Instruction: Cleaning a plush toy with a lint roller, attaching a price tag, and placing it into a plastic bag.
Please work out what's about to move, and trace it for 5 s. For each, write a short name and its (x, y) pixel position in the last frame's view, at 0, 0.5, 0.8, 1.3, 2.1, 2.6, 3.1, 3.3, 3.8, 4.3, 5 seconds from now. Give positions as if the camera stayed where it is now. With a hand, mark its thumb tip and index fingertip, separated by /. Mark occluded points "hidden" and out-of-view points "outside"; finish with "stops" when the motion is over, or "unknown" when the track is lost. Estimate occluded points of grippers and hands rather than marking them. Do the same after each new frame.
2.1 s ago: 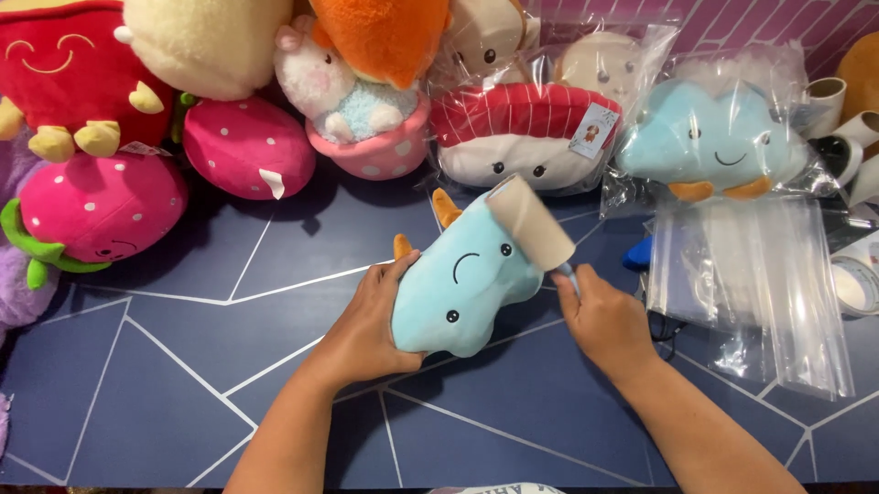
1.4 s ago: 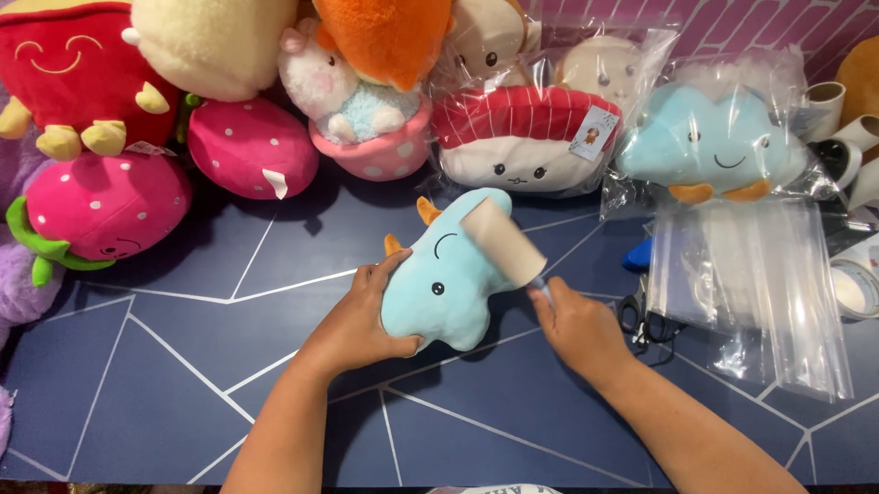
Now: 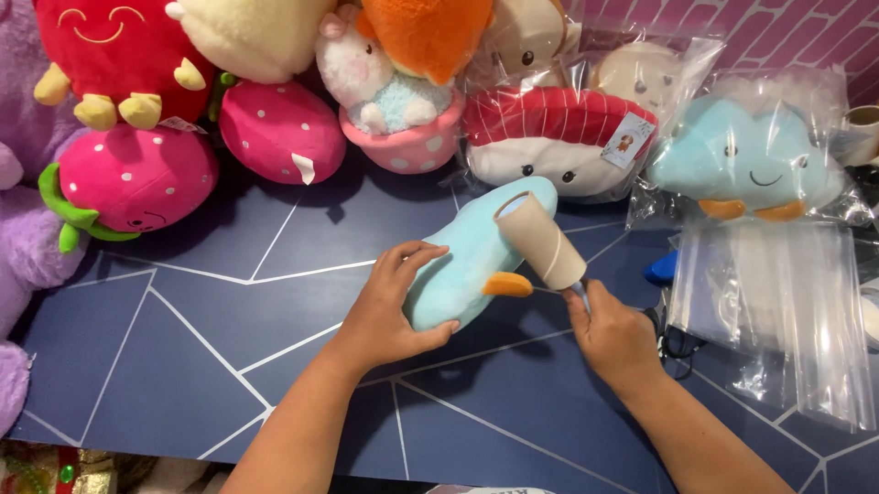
light blue cloud plush toy: (471, 258) (473, 275) (462, 273) (459, 279) (439, 286) (440, 281) (447, 277) (441, 291) (442, 292) (439, 288) (436, 288)
lint roller with light blue handle: (547, 250) (557, 240) (507, 291) (522, 271) (502, 287) (482, 311) (472, 330) (528, 246) (524, 250) (504, 261) (516, 254)
left hand: (456, 331)/(446, 247) (458, 335)/(417, 241) (442, 327)/(384, 233) (433, 260)/(422, 247) (408, 253)/(421, 250) (407, 249)/(420, 242) (409, 253)/(421, 244) (414, 259)/(424, 248) (413, 260)/(428, 247) (404, 251)/(420, 241) (396, 254)/(414, 245)
right hand: (569, 300)/(586, 298) (579, 290)/(598, 296) (542, 330)/(556, 324) (547, 316)/(560, 316) (533, 326)/(544, 321) (509, 342)/(527, 338) (499, 349)/(520, 348) (546, 299)/(564, 303) (546, 299)/(565, 305) (532, 305)/(550, 310) (541, 297)/(560, 300)

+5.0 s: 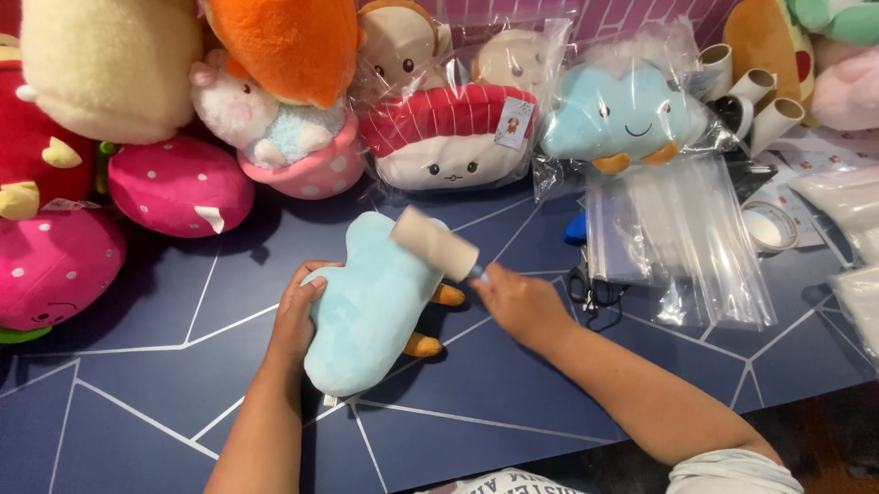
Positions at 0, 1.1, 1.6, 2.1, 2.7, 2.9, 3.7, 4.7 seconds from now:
light blue cloud plush toy: (372, 302) (375, 305) (370, 307) (373, 309) (373, 306) (370, 310) (363, 312) (453, 315)
lint roller with light blue handle: (444, 250) (485, 237) (490, 235) stops
blue tagging gun: (581, 231) (581, 231) (589, 217) (605, 215) (596, 211) (592, 210) (586, 228) (586, 228)
left hand: (323, 280)/(342, 266) (322, 282)/(342, 268) (317, 284)/(335, 271) (322, 283)/(339, 273) (324, 284)/(342, 273) (321, 284)/(341, 271) (274, 260)/(339, 271) (429, 365)/(379, 259)
right hand: (475, 284)/(493, 282) (506, 270)/(526, 267) (555, 244)/(574, 237) (578, 242)/(565, 223) (568, 240)/(574, 208) (561, 235)/(575, 209) (501, 256)/(502, 235) (484, 295)/(461, 273)

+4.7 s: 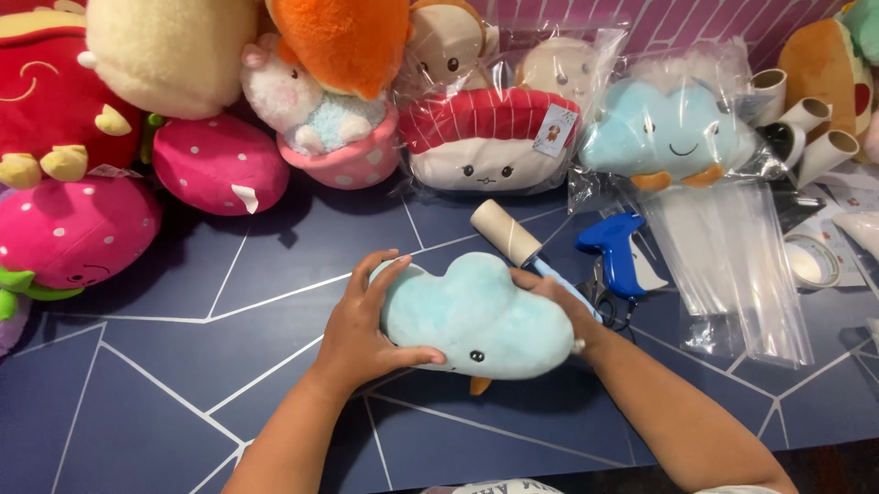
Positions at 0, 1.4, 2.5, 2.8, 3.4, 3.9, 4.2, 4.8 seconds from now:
light blue cloud plush toy: (474, 320) (446, 307) (434, 306) (426, 318) (405, 361) (414, 359) (410, 362) (418, 353)
small illustrated price tag: hidden hidden (806, 14) (508, 255) (439, 304) (430, 290) (428, 290) (424, 296)
left hand: (447, 368)/(407, 256) (418, 340)/(376, 268) (415, 324)/(371, 290) (409, 345)/(371, 258) (426, 321)/(405, 280) (424, 298)/(413, 271) (428, 302)/(413, 286) (415, 308)/(402, 288)
right hand: (508, 303)/(484, 278) (766, 109)/(748, 104) (819, 4)/outside (518, 265)/(508, 270) (444, 338)/(426, 333) (438, 319)/(440, 310) (435, 321)/(436, 318) (591, 257)/(619, 246)

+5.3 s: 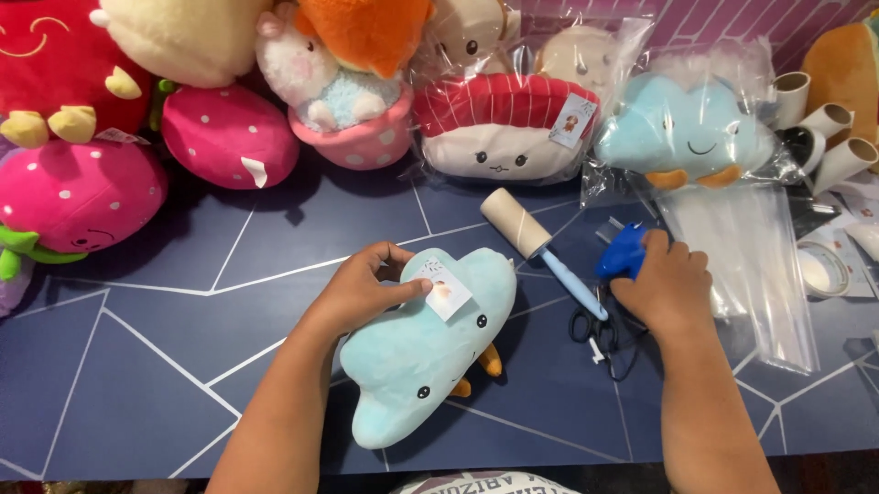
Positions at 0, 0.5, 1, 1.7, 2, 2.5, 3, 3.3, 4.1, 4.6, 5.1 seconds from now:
light blue cloud plush toy: (429, 343) (432, 350) (425, 358) (425, 358) (425, 358) (429, 366) (428, 361) (437, 351) (443, 350) (451, 347) (451, 345)
blue tagging gun: (626, 255) (616, 305) (528, 316) (504, 334) (509, 331) (514, 340) (502, 338) (506, 335) (513, 335) (511, 324) (511, 323)
small illustrated price tag: (442, 288) (449, 298) (458, 299) (459, 292) (459, 295) (465, 295) (465, 285) (473, 282) (480, 283) (481, 273) (480, 271)
left hand: (430, 299)/(417, 276) (436, 297)/(424, 277) (442, 294)/(432, 282) (434, 290)/(437, 272) (444, 305)/(441, 271) (453, 312)/(443, 295) (445, 302)/(449, 295) (457, 301)/(452, 290) (466, 299)/(465, 293) (473, 287)/(468, 256) (468, 280)/(471, 263)
right hand: (622, 281)/(650, 251) (615, 344)/(592, 270) (517, 335)/(501, 301) (498, 357)/(501, 296) (511, 337)/(499, 296) (521, 342)/(504, 300) (484, 365)/(498, 299) (494, 334)/(502, 294) (507, 318)/(504, 293) (509, 306)/(507, 282) (510, 305)/(506, 281)

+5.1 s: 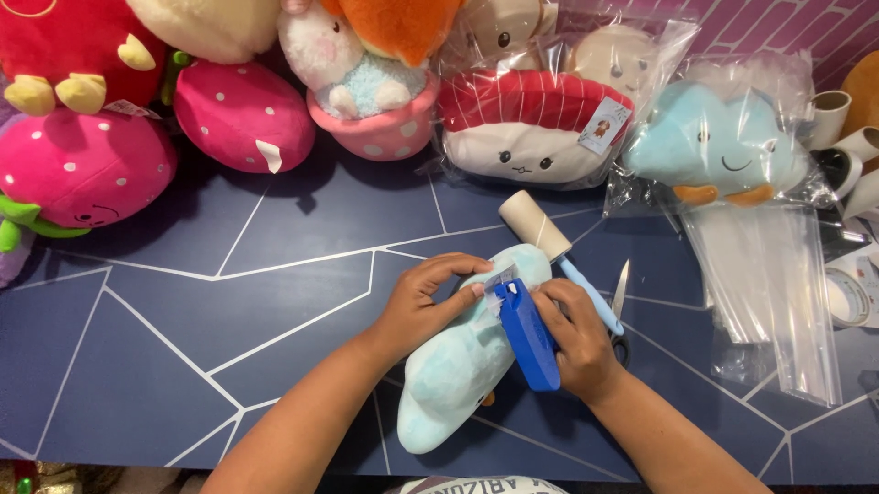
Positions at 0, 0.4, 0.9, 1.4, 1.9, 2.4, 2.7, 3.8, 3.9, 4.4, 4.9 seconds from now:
light blue cloud plush toy: (464, 354) (465, 354) (464, 350) (463, 351) (466, 352) (468, 355) (469, 357) (479, 367) (479, 367) (475, 368) (468, 366)
blue tagging gun: (527, 335) (531, 333) (529, 324) (527, 326) (534, 324) (539, 333) (538, 334) (563, 384) (563, 385) (557, 375) (555, 361)
small illustrated price tag: (500, 279) (504, 277) (500, 271) (499, 271) (499, 274) (505, 283) (505, 285) (535, 347) (535, 348) (525, 334) (516, 319)
left hand: (486, 287)/(491, 269) (488, 289)/(496, 276) (486, 284)/(491, 261) (480, 278)/(488, 259) (481, 281)/(495, 267) (490, 290)/(502, 277) (492, 290)/(502, 279) (517, 356)/(526, 346) (516, 356)/(525, 346) (508, 339)/(514, 335) (496, 315)/(503, 311)
right hand: (528, 317)/(525, 291) (530, 317)/(529, 286) (522, 314)/(526, 283) (521, 314)/(521, 286) (520, 312)/(523, 282) (527, 307)/(526, 295) (526, 306)/(525, 299) (553, 349)/(551, 335) (554, 350)/(551, 336) (545, 336)/(538, 322) (531, 339)/(531, 311)

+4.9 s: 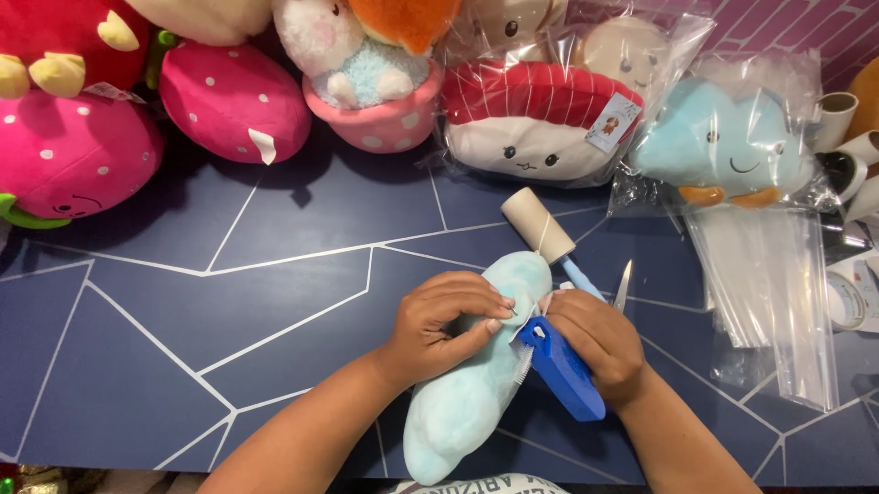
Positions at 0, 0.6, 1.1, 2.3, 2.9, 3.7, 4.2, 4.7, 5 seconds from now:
light blue cloud plush toy: (474, 373) (463, 365) (467, 374) (474, 383) (467, 383) (464, 382) (456, 364) (457, 348) (456, 345)
blue tagging gun: (563, 369) (580, 372) (584, 358) (571, 365) (570, 371) (565, 356) (601, 347) (664, 329) (703, 313)
small illustrated price tag: (525, 325) (536, 327) (531, 314) (523, 318) (528, 324) (518, 315) (519, 318) (511, 278) (502, 271)
left hand: (504, 321)/(511, 317) (489, 297)/(492, 290) (501, 326)/(488, 289) (504, 332)/(504, 324) (516, 338)/(518, 331) (506, 338)/(503, 299) (472, 294)/(466, 287) (449, 286)/(458, 241) (385, 276)/(398, 229)
right hand: (539, 346)/(538, 316) (553, 354)/(553, 319) (549, 350)/(555, 312) (542, 369)/(545, 320) (529, 348)/(541, 321) (537, 342)/(544, 310) (566, 350)/(546, 305) (604, 328)/(593, 322) (655, 297)/(648, 289)

